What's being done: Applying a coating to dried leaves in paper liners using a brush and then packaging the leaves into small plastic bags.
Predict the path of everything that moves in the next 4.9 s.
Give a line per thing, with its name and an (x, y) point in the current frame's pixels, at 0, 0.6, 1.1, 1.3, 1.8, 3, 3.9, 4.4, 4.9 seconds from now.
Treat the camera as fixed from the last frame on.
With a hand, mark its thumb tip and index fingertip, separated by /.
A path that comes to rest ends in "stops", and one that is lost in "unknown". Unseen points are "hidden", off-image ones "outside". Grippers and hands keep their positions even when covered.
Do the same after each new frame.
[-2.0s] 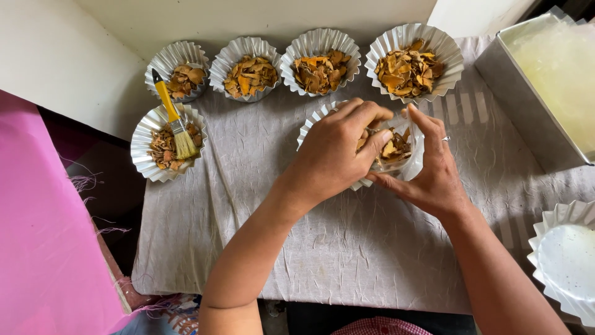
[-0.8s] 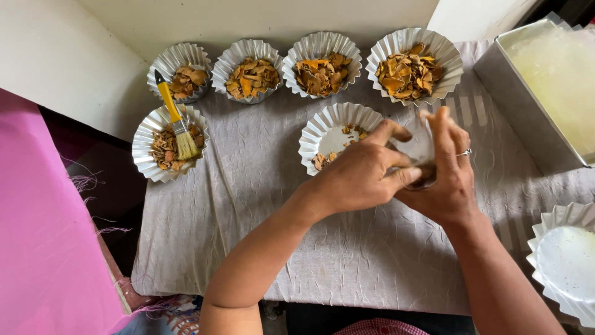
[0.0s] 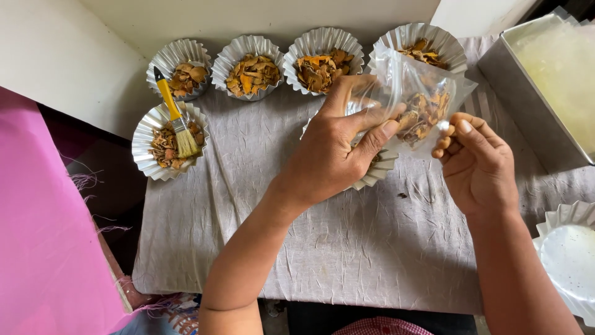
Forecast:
small clear zip bag: (420, 102) (419, 98) (414, 100) (415, 103) (459, 142) (448, 137) (426, 147) (426, 138) (408, 144)
handful of dried leaf pieces: (368, 157) (368, 157) (368, 157) (368, 157) (368, 157) (368, 157) (377, 147) (362, 134) (364, 141)
left hand: (393, 130)/(402, 104) (390, 126)/(402, 99) (383, 118)/(384, 94) (397, 128)/(392, 122) (430, 155)/(441, 121) (318, 164)/(343, 151) (343, 163)/(362, 150) (359, 143)/(361, 135) (374, 152)/(368, 141)
right hand: (459, 126)/(453, 119) (457, 130)/(449, 137) (449, 142)/(445, 143) (478, 123)/(490, 107) (429, 148)/(490, 102) (418, 159)/(466, 96) (402, 177)/(431, 107) (395, 169)/(426, 103) (368, 173)/(401, 118)

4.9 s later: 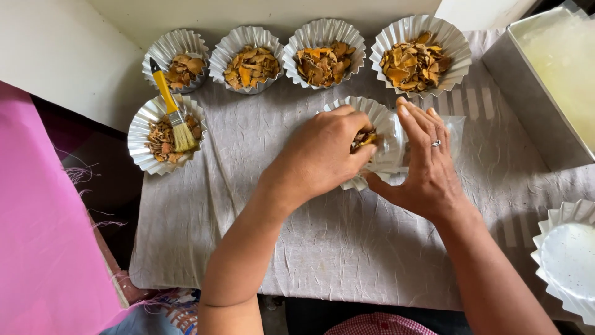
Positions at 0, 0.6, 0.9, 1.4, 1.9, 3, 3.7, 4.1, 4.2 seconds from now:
small clear zip bag: (409, 141) (437, 130) (489, 113) (474, 120) (428, 139) (427, 145) (422, 140) (439, 135) (439, 135)
handful of dried leaf pieces: (363, 140) (436, 138) (486, 120) (473, 128) (433, 142) (432, 148) (424, 146) (443, 139) (445, 138)
left hand: (374, 149)/(368, 138) (380, 114)/(392, 96) (339, 139)/(381, 132) (326, 160)/(347, 154) (338, 173)/(358, 147) (333, 147)/(357, 150) (407, 131)/(415, 105) (376, 169)/(370, 171) (357, 161)/(365, 159)
right hand: (367, 171)/(402, 114) (404, 147)/(467, 88) (454, 122)/(523, 76) (436, 132)/(508, 78) (397, 165)/(444, 96) (398, 167)/(439, 100) (394, 163)/(448, 96) (404, 156)/(472, 86) (405, 155)/(473, 85)

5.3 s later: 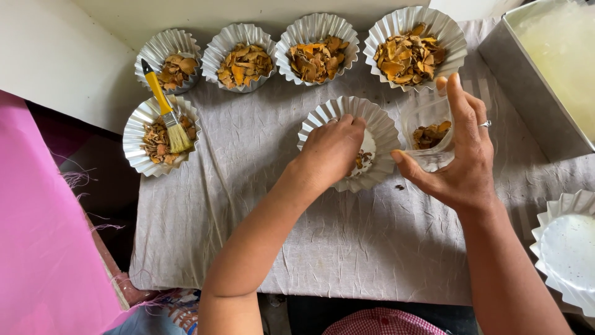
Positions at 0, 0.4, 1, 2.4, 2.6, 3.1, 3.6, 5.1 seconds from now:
small clear zip bag: (429, 128) (429, 130) (425, 133) (425, 131) (426, 131) (426, 131) (422, 132) (408, 149)
handful of dried leaf pieces: (430, 135) (430, 135) (427, 138) (427, 137) (428, 136) (429, 136) (425, 139) (405, 156)
left hand: (333, 150)/(357, 130) (340, 155)/(359, 144) (346, 164)/(364, 151) (349, 158)/(356, 167) (341, 160)/(355, 155) (352, 172)/(358, 140) (321, 143)/(340, 145) (391, 139)/(394, 137)
right hand: (395, 151)/(457, 80) (395, 153)/(457, 81) (393, 155)/(451, 84) (391, 153)/(454, 83) (391, 153)/(455, 82) (392, 154)/(456, 83) (390, 157)/(450, 86) (375, 174)/(421, 104)

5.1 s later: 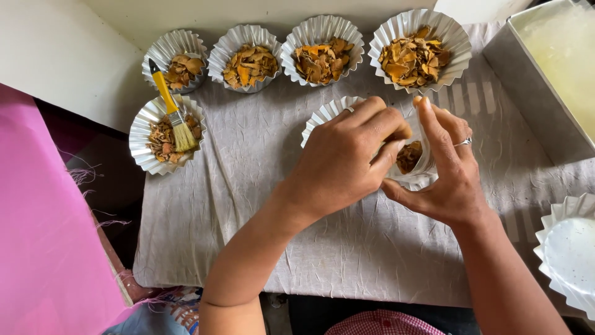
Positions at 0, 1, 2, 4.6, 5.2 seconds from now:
small clear zip bag: (412, 149) (385, 171) (405, 170) hidden hidden
yellow-handled brush: (172, 108) (172, 108) (172, 108) (172, 108) (198, 141)
fluted metal tin of brown leaf shreds: (167, 134) (167, 134) (167, 134) (160, 132) (192, 167)
handful of dried leaf pieces: (409, 156) (385, 181) (396, 186) hidden hidden
left hand: (396, 139)/(399, 137) (381, 144)/(382, 101) (418, 127)/(410, 136) (212, 165)/(197, 149) (223, 195)/(224, 189)
right hand: (379, 174)/(426, 104) (421, 141)/(411, 125) (431, 125)/(416, 123) unknown

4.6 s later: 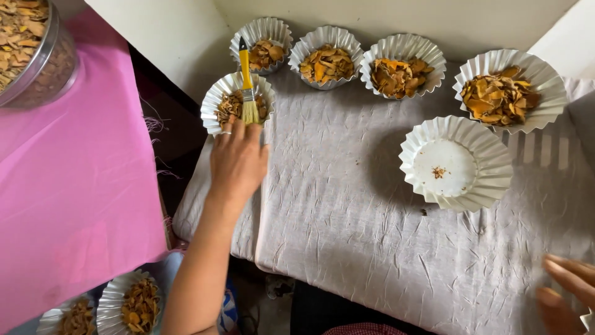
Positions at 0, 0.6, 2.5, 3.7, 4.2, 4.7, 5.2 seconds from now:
large fluted metal tin, nearly empty: (456, 163) (456, 163) (507, 181) (504, 172) stops
yellow-handled brush: (247, 84) (263, 122) (377, 118) stops
fluted metal tin of brown leaf shreds: (237, 104) (254, 143) (372, 145) stops
fluted metal tin of small orange leaf pieces: (130, 304) (130, 304) (158, 298) (266, 106) stops
fluted metal tin of thin leaf pieces: (68, 318) (68, 318) (68, 318) hidden hidden hidden (245, 176)
left hand: (270, 146)/(260, 128) (271, 176)/(274, 171) (181, 275)/(155, 286) unknown

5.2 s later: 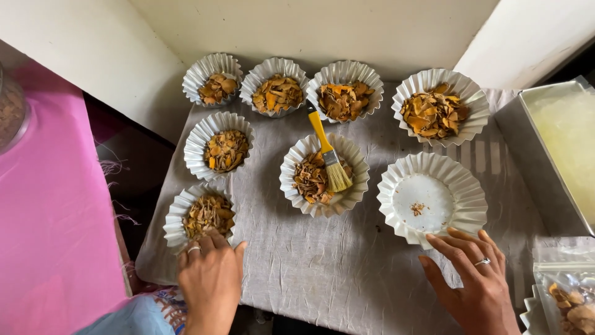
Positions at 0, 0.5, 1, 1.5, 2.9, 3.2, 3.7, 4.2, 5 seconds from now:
yellow-handled brush: (327, 148) (331, 146) (331, 143) (331, 143) (331, 143) (333, 146) (297, 129) (270, 144) (284, 153)
fluted metal tin of brown leaf shreds: (324, 175) (333, 171) (342, 165) stops
fluted metal tin of small orange leaf pieces: (218, 145) (218, 145) (219, 145) (258, 155) stops
fluted metal tin of thin leaf pieces: (200, 219) (191, 144) stops
single brown dried leaf piece: hidden hidden hidden hidden hidden hidden (350, 170) (359, 170) (374, 170)
left hand: (245, 242)/(214, 232) (313, 219)/(313, 194) (252, 179)/(239, 156) (278, 199)/(270, 178) (269, 158)/(272, 148) (339, 137)/(324, 155) (298, 123)/(297, 119) (297, 143)/(266, 123) (318, 152)/(309, 140)
right hand: (425, 260)/(429, 237) (432, 252)/(433, 236) (437, 250)/(444, 231) (434, 250)/(440, 233) (432, 251)/(437, 236) (429, 252)/(433, 234) (430, 248)/(436, 230) (335, 191)/(341, 179) (377, 178)/(377, 172)

